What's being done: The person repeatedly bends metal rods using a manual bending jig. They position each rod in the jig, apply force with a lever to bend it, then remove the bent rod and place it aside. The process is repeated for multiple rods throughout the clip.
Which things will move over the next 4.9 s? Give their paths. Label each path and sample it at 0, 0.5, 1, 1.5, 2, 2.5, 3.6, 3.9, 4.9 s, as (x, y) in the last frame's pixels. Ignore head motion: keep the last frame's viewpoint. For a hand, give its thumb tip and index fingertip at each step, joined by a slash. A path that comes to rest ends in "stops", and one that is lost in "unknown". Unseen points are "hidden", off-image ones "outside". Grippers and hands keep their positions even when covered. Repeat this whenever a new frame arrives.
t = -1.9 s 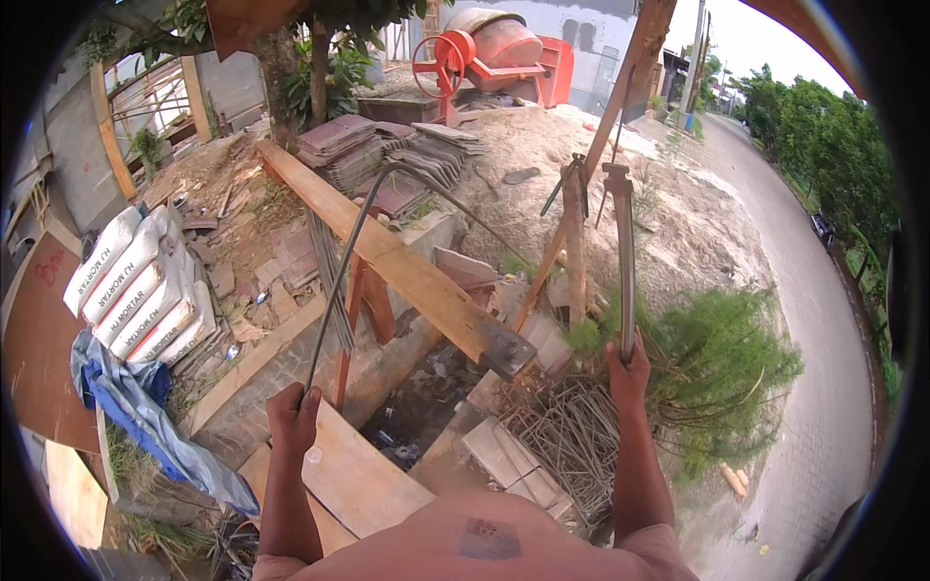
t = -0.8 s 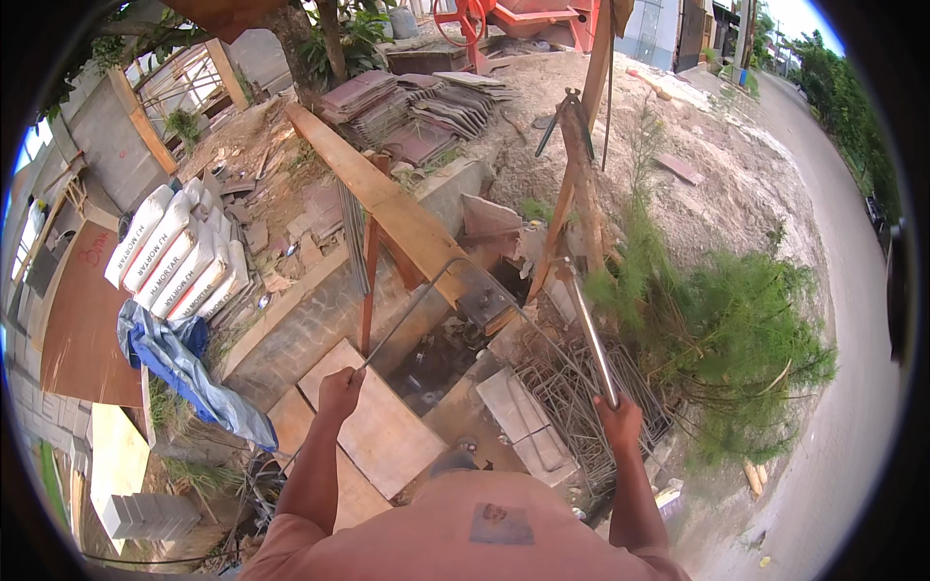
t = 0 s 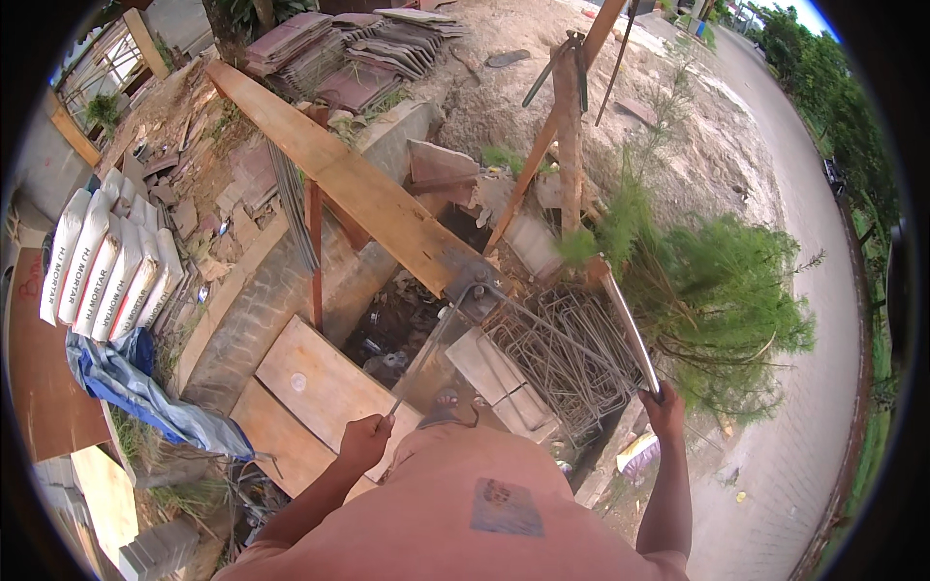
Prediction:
bent steel rebar rod: (477, 283) (457, 277) (475, 281) (482, 277) (483, 281) (444, 250) (450, 250) (451, 249) (455, 257)
steel bending lever: (629, 328) (618, 292) (623, 308) (604, 363) (606, 365) (591, 326) (581, 348) (608, 348) (591, 304)
left hand: (392, 417)/(385, 434) (402, 422)/(399, 441) (411, 420)/(401, 437) (369, 382)/(354, 397) (370, 386)/(354, 401) (345, 363)/(332, 380) (330, 334)/(313, 348) (328, 334)/(311, 348) (329, 340)/(311, 356)
right hand: (642, 391)/(656, 397) (643, 350)/(659, 352) (645, 371)/(657, 372) (608, 431)/(618, 434) (606, 431)/(620, 436) (597, 400)/(613, 406) (584, 423)/(597, 429) (644, 390)/(654, 392) (644, 273)/(643, 270)

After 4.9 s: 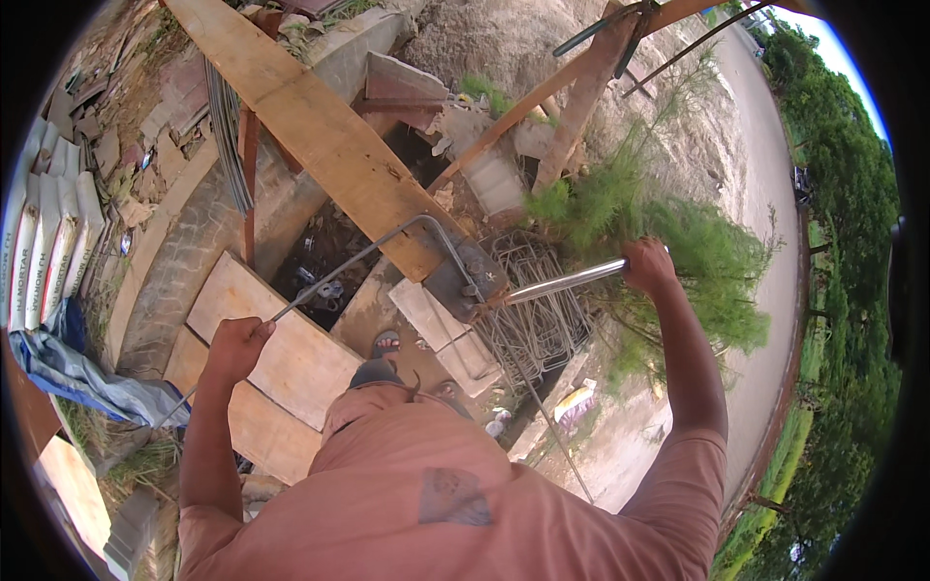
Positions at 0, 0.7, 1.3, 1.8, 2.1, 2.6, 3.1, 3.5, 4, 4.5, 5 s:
bent steel rebar rod: (426, 218) (421, 203) (435, 238) (425, 232) (432, 220) (424, 207) (429, 207) (416, 247) (459, 210) (695, 185) (753, 191)
steel bending lever: (567, 282) (555, 252) (548, 232) (519, 345) (529, 325) (513, 350) (504, 362) (520, 357) (565, 336) (567, 352) (669, 429)
left hand: (273, 325)/(253, 343) (286, 315)/(263, 300) (532, 431)/(534, 446) (323, 400)/(306, 401) (337, 412)/(324, 417) (325, 413)/(311, 422) (300, 366)/(285, 365) (267, 374)/(263, 366) (240, 388)/(240, 406) (463, 393)/(474, 397) (732, 391)/(750, 292)
right hand: (629, 263)/(629, 260) (614, 251)/(614, 247) (608, 249)/(609, 244) (543, 392)/(557, 386) (559, 373)/(577, 367) (535, 405)/(548, 404) (508, 424)/(522, 428) (531, 429)/(539, 436) (548, 412)/(558, 413) (465, 428)/(467, 414) (584, 441)/(588, 440)

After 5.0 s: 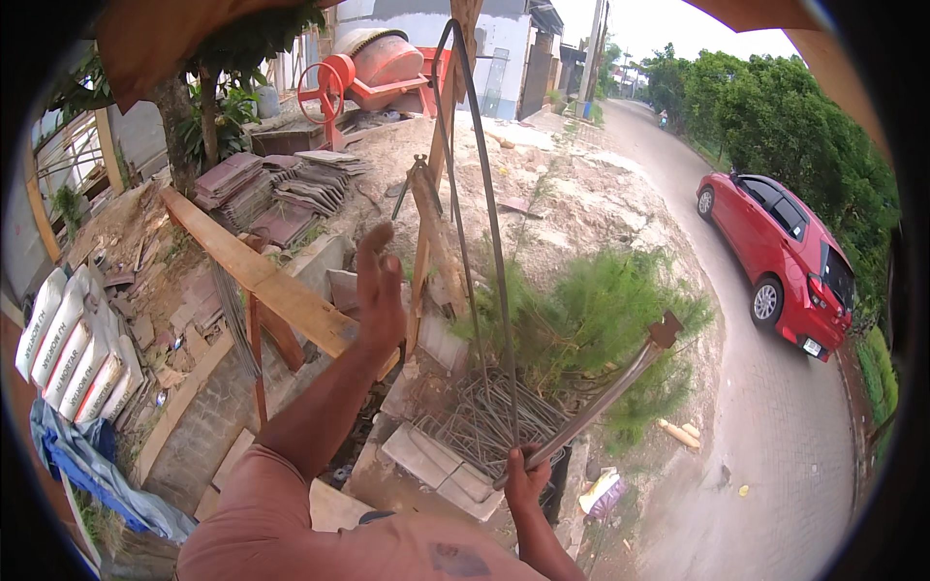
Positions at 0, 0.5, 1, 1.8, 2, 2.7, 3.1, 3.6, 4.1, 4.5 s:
bent steel rebar rod: (487, 203) (370, 303) (330, 274) (330, 328) (327, 334) (316, 315) (336, 342) (349, 352) stops
steel bending lever: (596, 404) (535, 422) (485, 380) (439, 349) (438, 357) (414, 352) (478, 360) (484, 381) (474, 354) (470, 364)
left hand: (393, 257)/(387, 228) (304, 131)/(308, 159) (267, 126)/(270, 159) (264, 295)/(256, 296) (265, 307)/(260, 307) (282, 295)/(266, 281) (278, 294)/(263, 280) (273, 293)/(259, 277) unknown
right hand: (510, 449)/(520, 451) (474, 484)/(482, 493) (438, 447)/(447, 452) (441, 400)/(457, 399) (443, 408)/(459, 408) (416, 394)/(425, 398) (482, 418)/(495, 418) (532, 352)/(531, 349) (494, 310)/(498, 307) (495, 320)/(501, 318)

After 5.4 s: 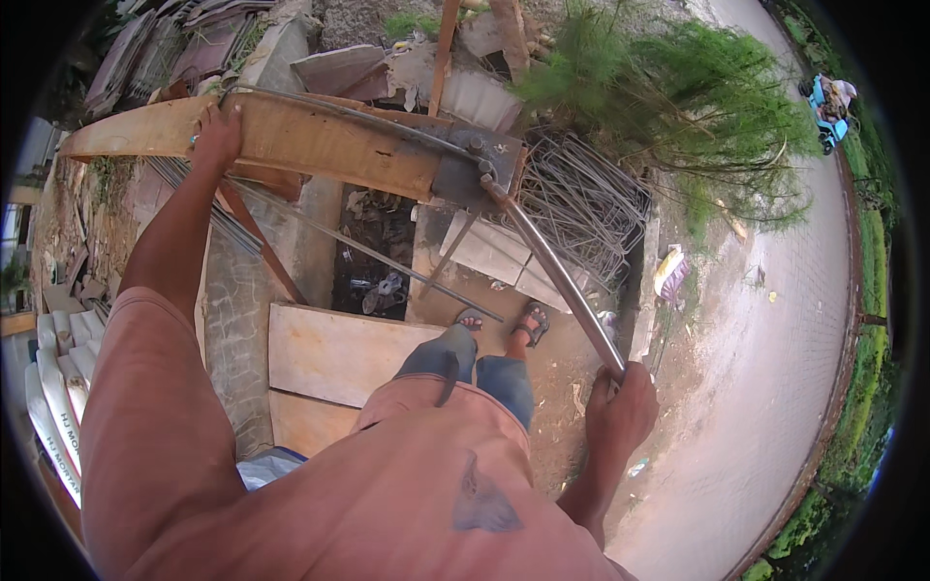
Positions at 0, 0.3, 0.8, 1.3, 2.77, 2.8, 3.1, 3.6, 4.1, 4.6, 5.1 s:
bent steel rebar rod: (366, 131) (360, 125) (365, 124) (361, 131) (358, 136) (361, 135) (368, 132) (369, 146) (376, 160) stops
steel bending lever: (559, 279) (570, 275) (551, 219) (441, 238) (543, 112) (544, 111) (599, 159) (625, 190) (600, 133) (594, 147) (593, 149)
right hand: (615, 364)/(626, 374) (619, 352)/(636, 363) (547, 313)/(554, 316) (505, 308)/(531, 314) (547, 209)/(554, 227) (545, 211)/(553, 228) (596, 245)/(605, 243) (680, 185)/(686, 185) (618, 92)/(634, 83) (621, 106)/(614, 103) (633, 97)/(636, 92)

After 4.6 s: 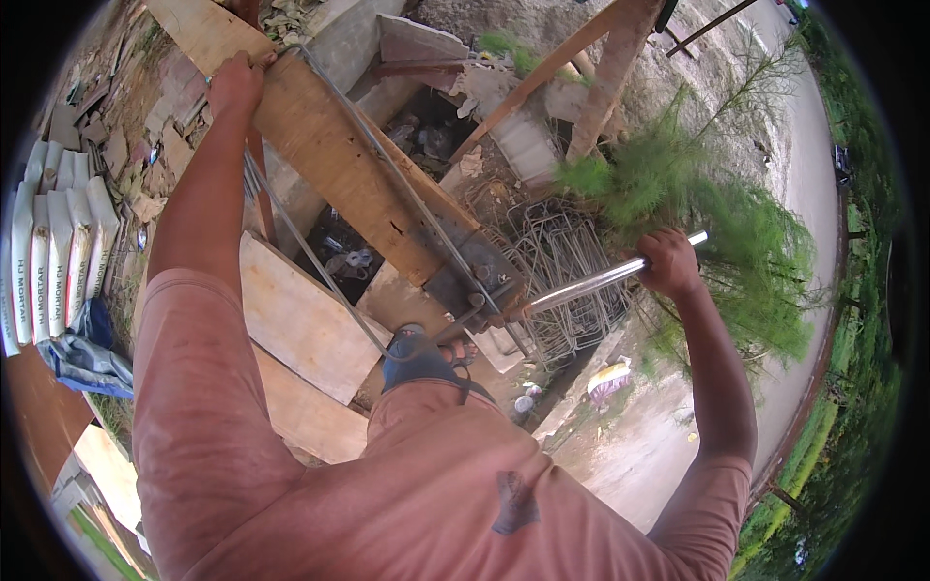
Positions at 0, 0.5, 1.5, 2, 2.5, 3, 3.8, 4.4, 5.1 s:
bent steel rebar rod: (395, 174) (397, 172) (401, 113) (393, 136) (315, 229) (486, 269) (427, 322) (417, 330) (382, 312)
steel bending lever: (596, 282) (593, 283) (490, 366) (515, 358) (557, 352) (565, 336) (526, 331) (547, 322) (548, 336)
left hand: (257, 64)/(245, 61) (260, 56)/(244, 51) (281, 37)/(263, 27) (267, 46)/(248, 34) (360, 303)/(360, 268) (427, 295)/(365, 273) (386, 230)/(365, 255) (381, 217)/(356, 236) (378, 198)/(355, 198)
right hand: (643, 260)/(638, 255) (660, 259)/(665, 257) (489, 457)/(497, 464) (512, 430)/(526, 442) (551, 426)/(561, 431) (567, 411)/(575, 413) (545, 401)/(560, 407) (554, 397)/(566, 400) (549, 408)/(559, 413)

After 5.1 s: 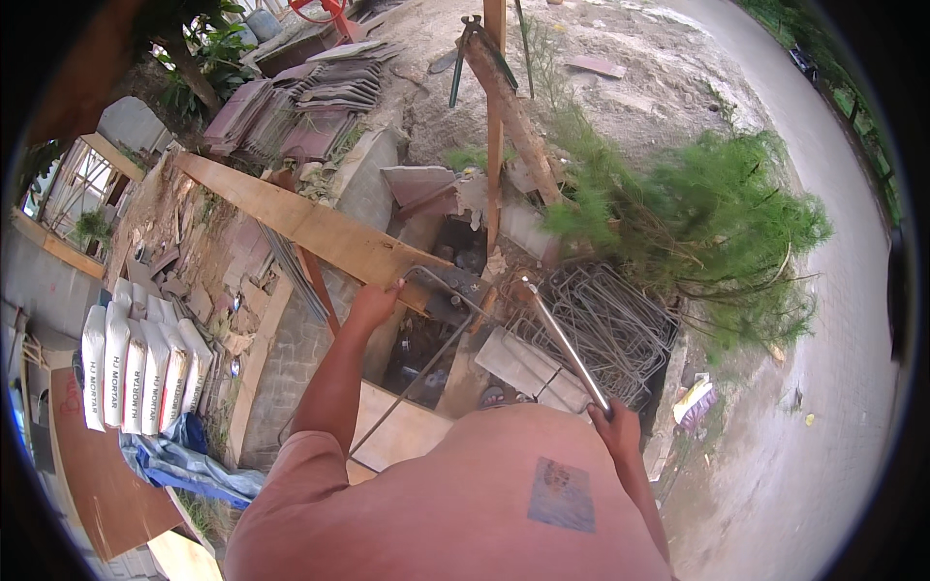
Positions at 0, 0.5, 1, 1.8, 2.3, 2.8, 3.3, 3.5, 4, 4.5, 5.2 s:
bent steel rebar rod: (429, 366) (418, 373) (418, 377) (410, 388) (410, 389) (408, 392) (417, 390) (420, 389) (420, 396) (411, 388) (391, 402)
steel bending lever: (564, 344) (556, 347) (555, 353) (548, 341) (554, 356) (557, 343) (570, 287) (581, 277) (566, 260) (556, 259) (562, 328)
left hand: (401, 280)/(390, 289) (404, 279)/(391, 298) (395, 279)/(387, 298) (407, 280)/(396, 295) (407, 275)/(402, 297) (409, 274)/(406, 297) (411, 275)/(403, 301) (416, 273)/(409, 299) (413, 278)/(412, 292) (404, 275)/(397, 289) (408, 262)/(399, 274)
right hand: (589, 407)/(606, 414) (595, 401)/(618, 406) (606, 402)/(628, 405) (593, 389)/(616, 396) (600, 398)/(612, 412) (606, 381)/(629, 392) (645, 274)/(650, 268) (643, 249)/(644, 243) (611, 214)/(612, 211) (614, 210)/(615, 206) (631, 375)/(638, 375)

